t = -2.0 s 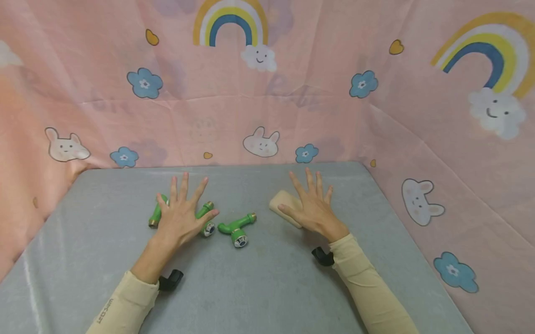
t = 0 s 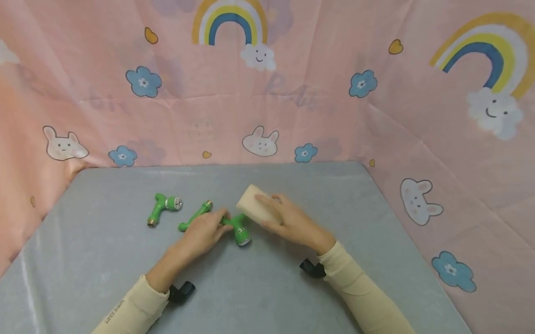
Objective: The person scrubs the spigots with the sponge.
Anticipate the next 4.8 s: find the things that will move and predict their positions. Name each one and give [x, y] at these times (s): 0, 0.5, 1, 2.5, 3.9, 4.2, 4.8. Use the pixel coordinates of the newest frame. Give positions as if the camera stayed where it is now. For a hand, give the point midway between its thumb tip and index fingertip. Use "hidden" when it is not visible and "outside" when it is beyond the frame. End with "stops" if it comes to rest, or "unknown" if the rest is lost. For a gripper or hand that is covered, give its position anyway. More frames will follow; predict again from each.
green spigot: [238, 225] [235, 210] [233, 217] [229, 207] [235, 201] [236, 200] [240, 212]
beige sponge: [257, 205] [265, 196] [254, 198] [260, 194] [264, 199] [268, 192] [256, 198]
left hand: [240, 224] [238, 208] [239, 209] [240, 210] [239, 207] [234, 204] [237, 208]
right hand: [268, 208] [273, 201] [265, 202] [272, 197] [274, 198] [278, 196] [268, 204]

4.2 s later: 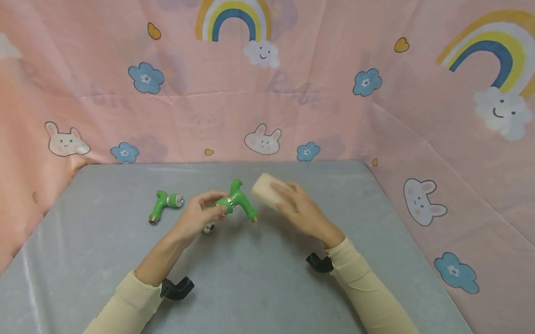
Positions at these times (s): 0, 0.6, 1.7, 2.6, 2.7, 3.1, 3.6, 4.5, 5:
green spigot: [238, 199] [242, 211] [236, 210] [234, 205] [236, 204] [236, 205] [231, 200] [233, 209] [239, 215]
beige sponge: [271, 191] [258, 197] [262, 197] [261, 202] [266, 201] [262, 198] [255, 202] [254, 198] [266, 191]
right hand: [281, 194] [270, 203] [274, 201] [272, 202] [276, 201] [275, 199] [267, 205] [266, 204] [277, 197]

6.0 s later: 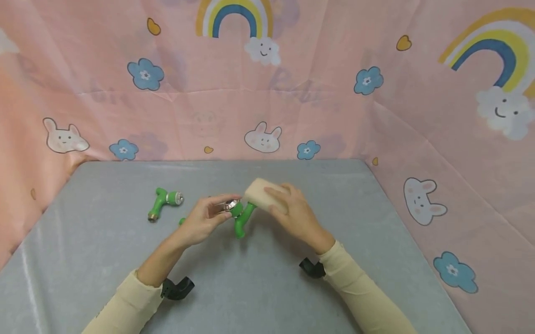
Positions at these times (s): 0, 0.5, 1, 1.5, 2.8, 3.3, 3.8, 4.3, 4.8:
green spigot: [242, 216] [240, 212] [232, 205] [230, 203] [226, 207] [224, 199] [230, 203] [229, 197] [234, 212]
beige sponge: [265, 195] [266, 189] [270, 190] [255, 195] [252, 194] [253, 193] [253, 191] [262, 190] [251, 193]
left hand: [245, 206] [239, 198] [232, 190] [236, 191] [235, 200] [236, 198] [239, 200] [236, 197] [243, 205]
right hand: [276, 197] [279, 190] [280, 192] [265, 200] [263, 202] [265, 201] [268, 197] [273, 195] [265, 200]

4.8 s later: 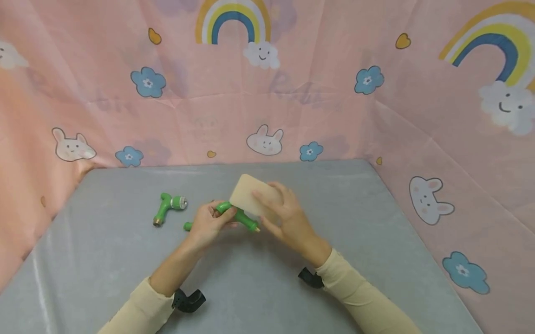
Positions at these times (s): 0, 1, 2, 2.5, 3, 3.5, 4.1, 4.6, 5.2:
beige sponge: [252, 196] [256, 195] [257, 195] [267, 187] [260, 196] [260, 194] [266, 190] [274, 189] [267, 193]
right hand: [267, 202] [267, 203] [268, 202] [277, 194] [272, 201] [273, 199] [277, 193] [282, 192] [278, 196]

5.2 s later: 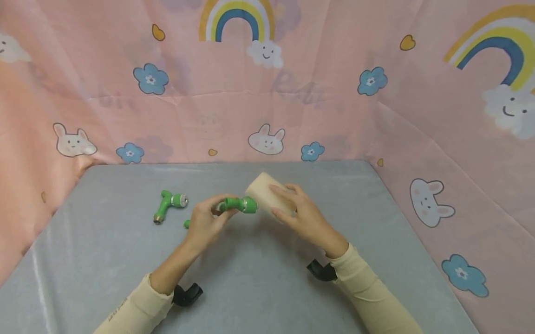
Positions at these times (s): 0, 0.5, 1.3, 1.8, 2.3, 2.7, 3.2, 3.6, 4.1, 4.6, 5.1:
green spigot: [237, 204] [225, 204] [230, 199] [229, 205] [232, 198] [232, 205] [231, 201] [234, 211] [237, 206] [232, 204] [236, 201]
beige sponge: [268, 193] [255, 194] [264, 186] [252, 196] [270, 182] [255, 192] [262, 192] [258, 192] [270, 182] [259, 192] [274, 181]
left hand: [246, 204] [238, 195] [236, 197] [239, 199] [241, 198] [247, 203] [243, 201] [248, 204] [248, 202] [243, 199] [241, 201]
right hand: [280, 196] [270, 200] [276, 194] [267, 205] [281, 192] [268, 201] [275, 198] [273, 200] [283, 189] [272, 200] [284, 189]

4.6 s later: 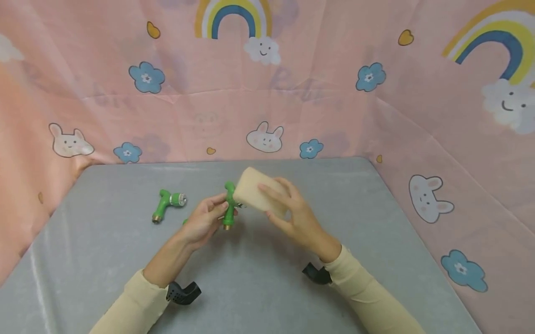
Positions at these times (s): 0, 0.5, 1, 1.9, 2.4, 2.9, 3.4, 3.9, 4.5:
green spigot: [231, 203] [235, 200] [230, 199] [234, 197] [236, 206] [245, 203] [241, 200] [230, 199] [230, 204]
beige sponge: [257, 190] [272, 180] [263, 189] [269, 187] [261, 192] [273, 186] [278, 183] [260, 187] [277, 184]
left hand: [241, 198] [240, 199] [236, 196] [241, 200] [246, 205] [248, 207] [246, 203] [236, 196] [234, 201]
right hand: [271, 198] [283, 187] [274, 197] [278, 190] [272, 196] [281, 190] [285, 187] [272, 194] [285, 186]

